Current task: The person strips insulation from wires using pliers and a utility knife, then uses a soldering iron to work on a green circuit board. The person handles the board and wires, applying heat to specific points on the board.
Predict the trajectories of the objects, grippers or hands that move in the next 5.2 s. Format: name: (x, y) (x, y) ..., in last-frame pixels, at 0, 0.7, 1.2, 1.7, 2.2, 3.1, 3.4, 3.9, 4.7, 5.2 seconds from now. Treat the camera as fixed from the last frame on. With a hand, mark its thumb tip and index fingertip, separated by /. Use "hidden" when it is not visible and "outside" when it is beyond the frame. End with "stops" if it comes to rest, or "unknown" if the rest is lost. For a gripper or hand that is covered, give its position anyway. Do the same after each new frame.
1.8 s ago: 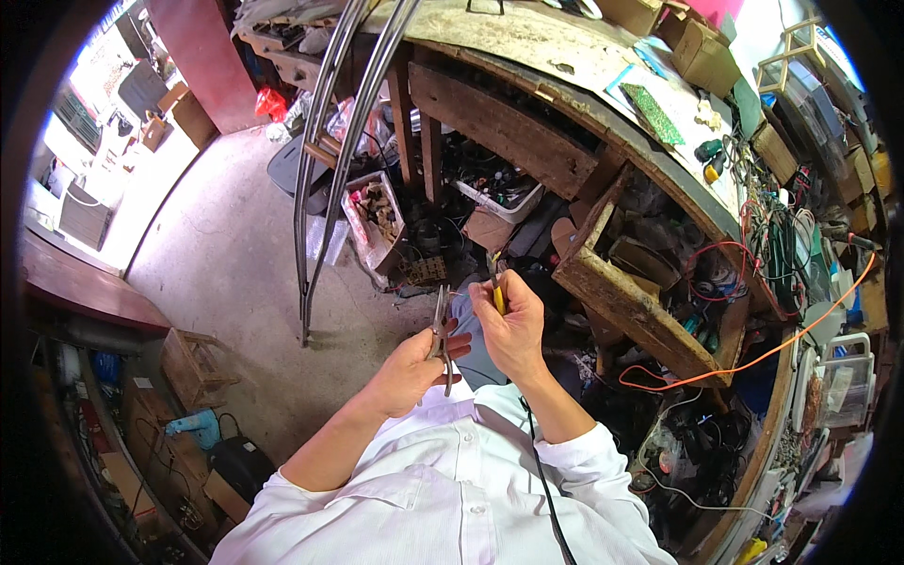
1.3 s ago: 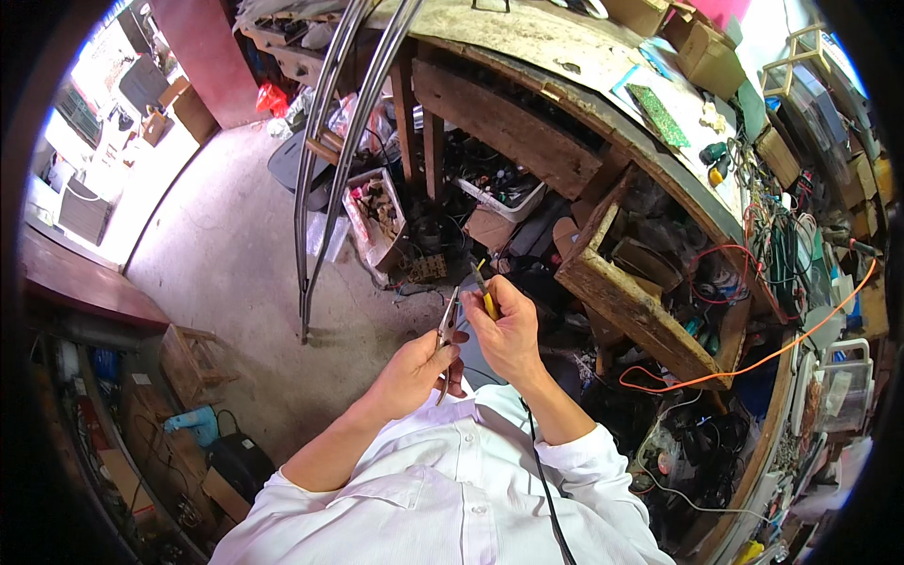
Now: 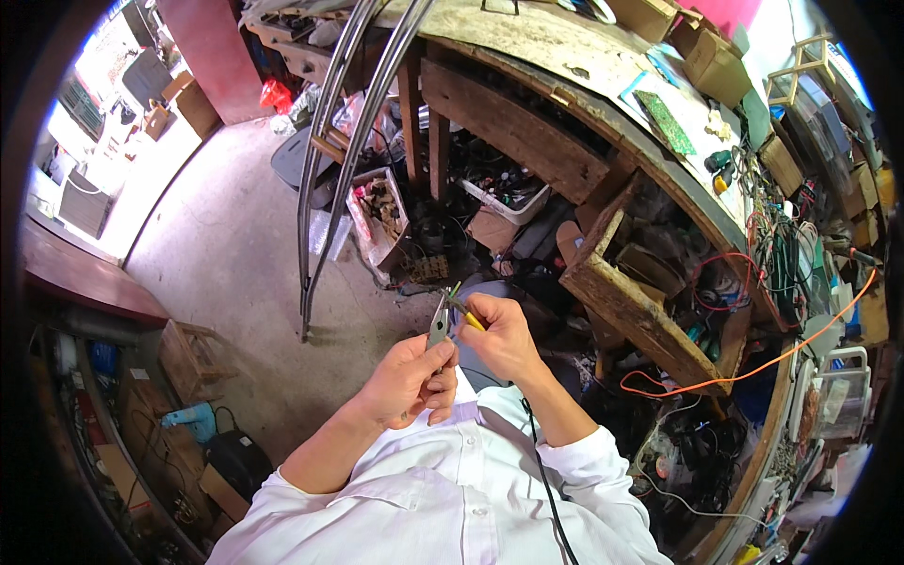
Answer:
silver needle-nose pliers: (439, 331) (430, 350) (422, 337) (448, 343) (435, 336) (430, 306) (406, 298) (421, 315) (513, 305) (479, 305)
yellow-handled wire cutters: (469, 316) (446, 285) (489, 285) (475, 328) (499, 301) (501, 305) (511, 304) (481, 306) (767, 374) (808, 410)
small copper wire piece: (451, 298) (436, 309) (433, 295) (462, 309) (469, 328) (461, 334) (468, 301) hidden hidden hidden
left hand: (447, 341)/(451, 366) (440, 361)/(446, 381) (433, 344)/(437, 369) (455, 357)/(454, 379) (430, 342)/(428, 326) (455, 320)/(451, 333) (437, 311)/(433, 325) (439, 307)/(432, 314) (539, 317)/(543, 318) (500, 317)/(507, 313)
right hand: (459, 333)/(467, 331) (440, 309)/(444, 305) (488, 298)/(505, 298) (487, 324)/(494, 326) (475, 329)/(492, 317) (470, 330)/(489, 324) (473, 322)/(494, 314) (466, 319)/(485, 313) (752, 367)/(760, 379) (806, 416)/(810, 420)

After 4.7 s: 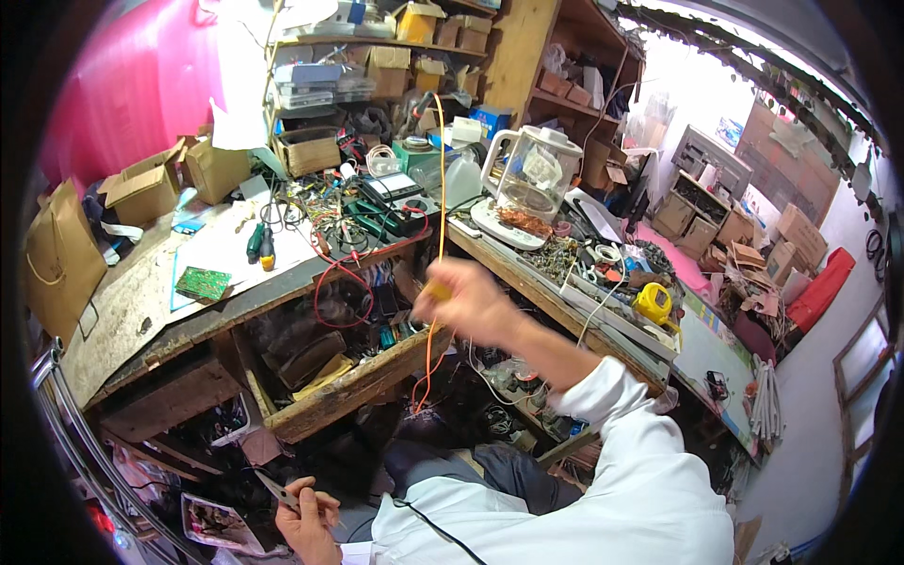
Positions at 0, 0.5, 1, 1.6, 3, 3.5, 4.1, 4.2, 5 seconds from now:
silver needle-nose pliers: (287, 499) (281, 518) (291, 519) (280, 458) (302, 241) stops
yellow-handled wire cutters: (436, 291) (529, 215) (537, 223) (306, 462) (290, 250) stops
red multimeter test lead: (343, 290) (343, 290) (343, 290) (343, 290) (351, 288) (354, 259) (365, 257) (360, 255) (357, 226)
left hand: (300, 486)/(305, 481) (299, 507)/(298, 500) (309, 512)/(310, 509) (281, 457)/(298, 433) (315, 376)/(311, 390) stops
right hand: (420, 308)/(437, 302) (534, 220)/(541, 214) (533, 227)/(544, 222) (316, 477)/(321, 461) (344, 217)/(349, 206) (348, 170)/(354, 161) (358, 165)/(359, 159) (347, 156)/(346, 149) (345, 279)/(335, 257)

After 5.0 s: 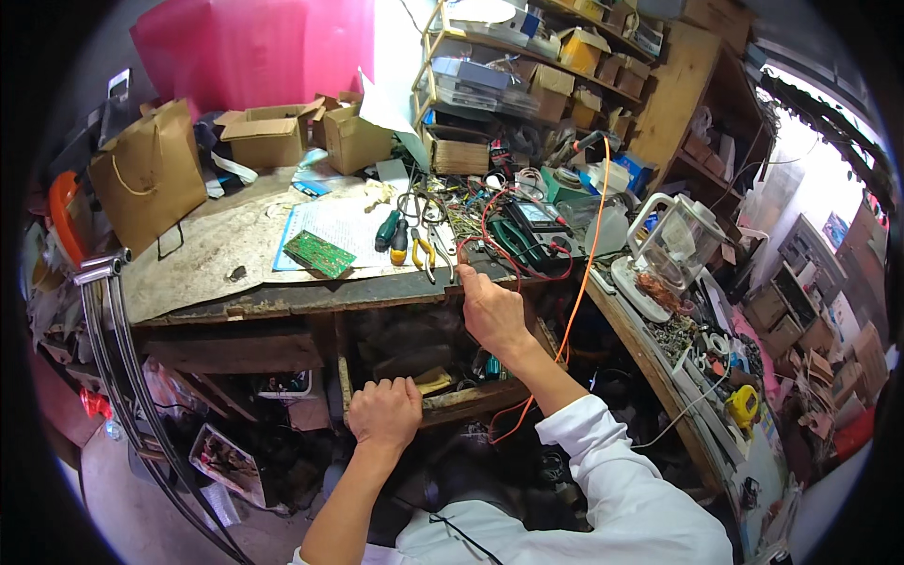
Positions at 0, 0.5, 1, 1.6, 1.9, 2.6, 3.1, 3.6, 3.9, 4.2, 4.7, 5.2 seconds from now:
red multimeter test lead: (494, 247) (496, 230) (513, 224) (524, 236) stops
left hand: (410, 383)/(398, 394) (411, 383)/(401, 395) (408, 387)/(400, 396) (413, 396)/(401, 381) (389, 499)/(376, 479) (391, 491)/(382, 498) (396, 491)/(390, 496) (397, 491)/(390, 493) (399, 489)/(392, 495) (397, 493)/(390, 496) (390, 487)/(384, 492) (385, 483)/(380, 488)
right hand: (469, 296)/(466, 272) (521, 200)/(516, 198) (519, 182)/(520, 182) (334, 385)/(342, 377) (326, 429)/(330, 426) (300, 399)/(302, 393) (311, 392)/(313, 385) (310, 391)/(314, 384) (312, 392)/(315, 386) (310, 393)/(313, 387) (301, 359)/(309, 359) (337, 272)/(347, 251)

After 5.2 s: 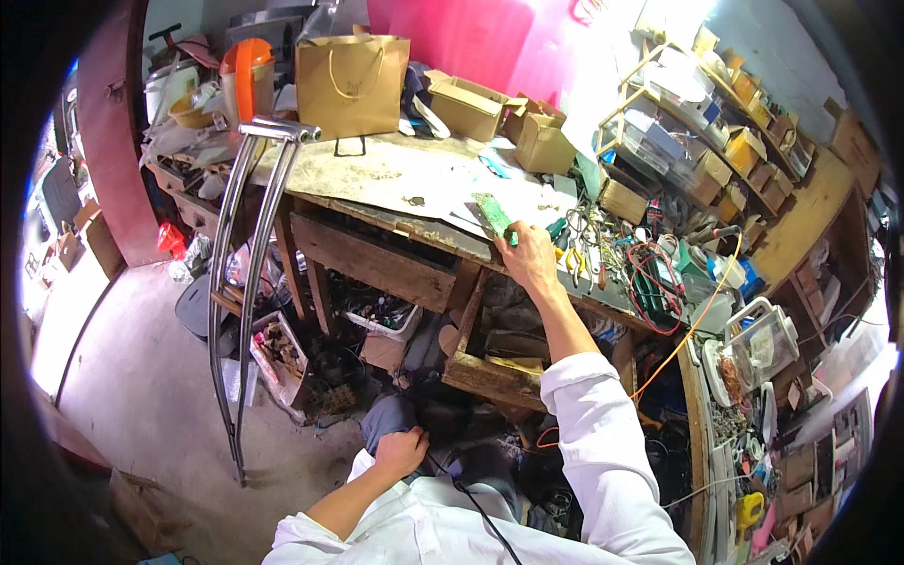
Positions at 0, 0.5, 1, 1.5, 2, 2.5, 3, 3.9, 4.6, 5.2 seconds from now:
long green and tan circuit board: (496, 218) (450, 279) (390, 356) (344, 398) (358, 390) hidden hidden hidden hidden hidden
left hand: (427, 436)/(418, 439) (418, 436)/(414, 443) (390, 424)/(405, 426) (345, 407)/(358, 402) (354, 383)/(366, 393) (389, 316)/(389, 326) (379, 363)/(371, 355) (323, 388)/(318, 390) (316, 403)/(308, 391) (311, 384)/(308, 380)
right hand: (499, 241)/(512, 230) (499, 300)/(458, 302) (423, 372)/(416, 369) (390, 389)/(398, 379) (439, 307)/(447, 306) (438, 303)/(449, 304) (447, 307)/(449, 305) stops

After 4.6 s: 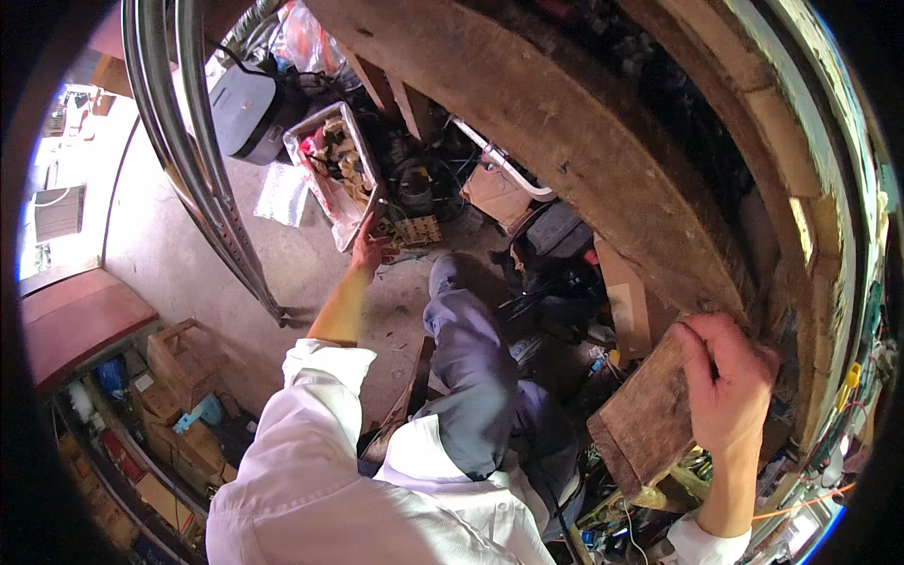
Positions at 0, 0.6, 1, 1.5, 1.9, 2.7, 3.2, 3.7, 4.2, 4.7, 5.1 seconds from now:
tan button board with ribbon cable: (415, 230) (415, 230) (415, 230) (415, 230) (415, 230) (421, 237) (431, 242) (408, 275) hidden (879, 259) (866, 240)
green and yellow circuit board with red and blue wires: hidden hidden hidden hidden hidden hidden (412, 248) (347, 260) (433, 250) (806, 230) hidden
left hand: (382, 239)/(375, 217) (379, 213)/(376, 203) (391, 244)/(387, 245) (404, 240)/(396, 235) (415, 222)/(405, 229) (400, 200)/(399, 216) (396, 236)/(401, 244) (312, 238)/(323, 231) unknown
right hand: (685, 332)/(692, 330) (693, 331)/(700, 330) (698, 349)/(703, 342) (701, 355)/(702, 341) (699, 353)/(702, 339) (694, 349)/(700, 342) (682, 335)/(689, 327) (676, 307)/(686, 305) (671, 288)/(678, 281) (627, 267)/(631, 264) (635, 270)/(626, 247)

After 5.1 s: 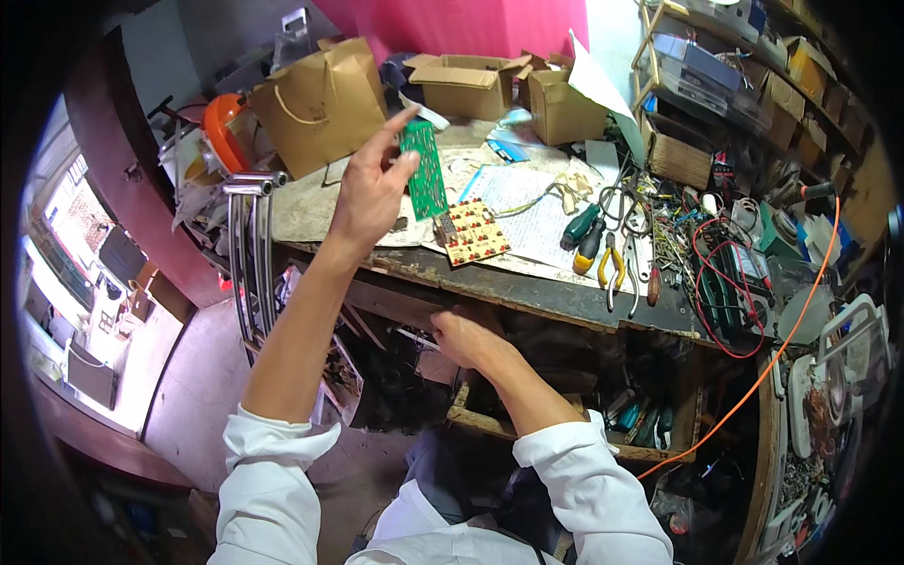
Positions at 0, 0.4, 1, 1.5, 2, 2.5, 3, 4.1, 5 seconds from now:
green and yellow circuit board with red and blue wires: (422, 169) (334, 285) (367, 419) (518, 383) (537, 361) (535, 357) (524, 348) stops
left hand: (417, 158)/(414, 118) (328, 304)/(324, 267) (352, 451)/(349, 460) (480, 397)/(495, 387) (498, 348)/(504, 339) (488, 353)/(502, 344) (488, 355)/(491, 339) (495, 359)/(494, 336) (517, 358)/(515, 347)
right hand: (436, 335)/(436, 330) (436, 335)/(445, 331) (422, 355)/(416, 368) (555, 369)/(553, 355) (571, 361)/(573, 348) (572, 363)/(575, 351) (556, 354)/(558, 347) (563, 363)/(557, 363) (530, 386)/(527, 376)

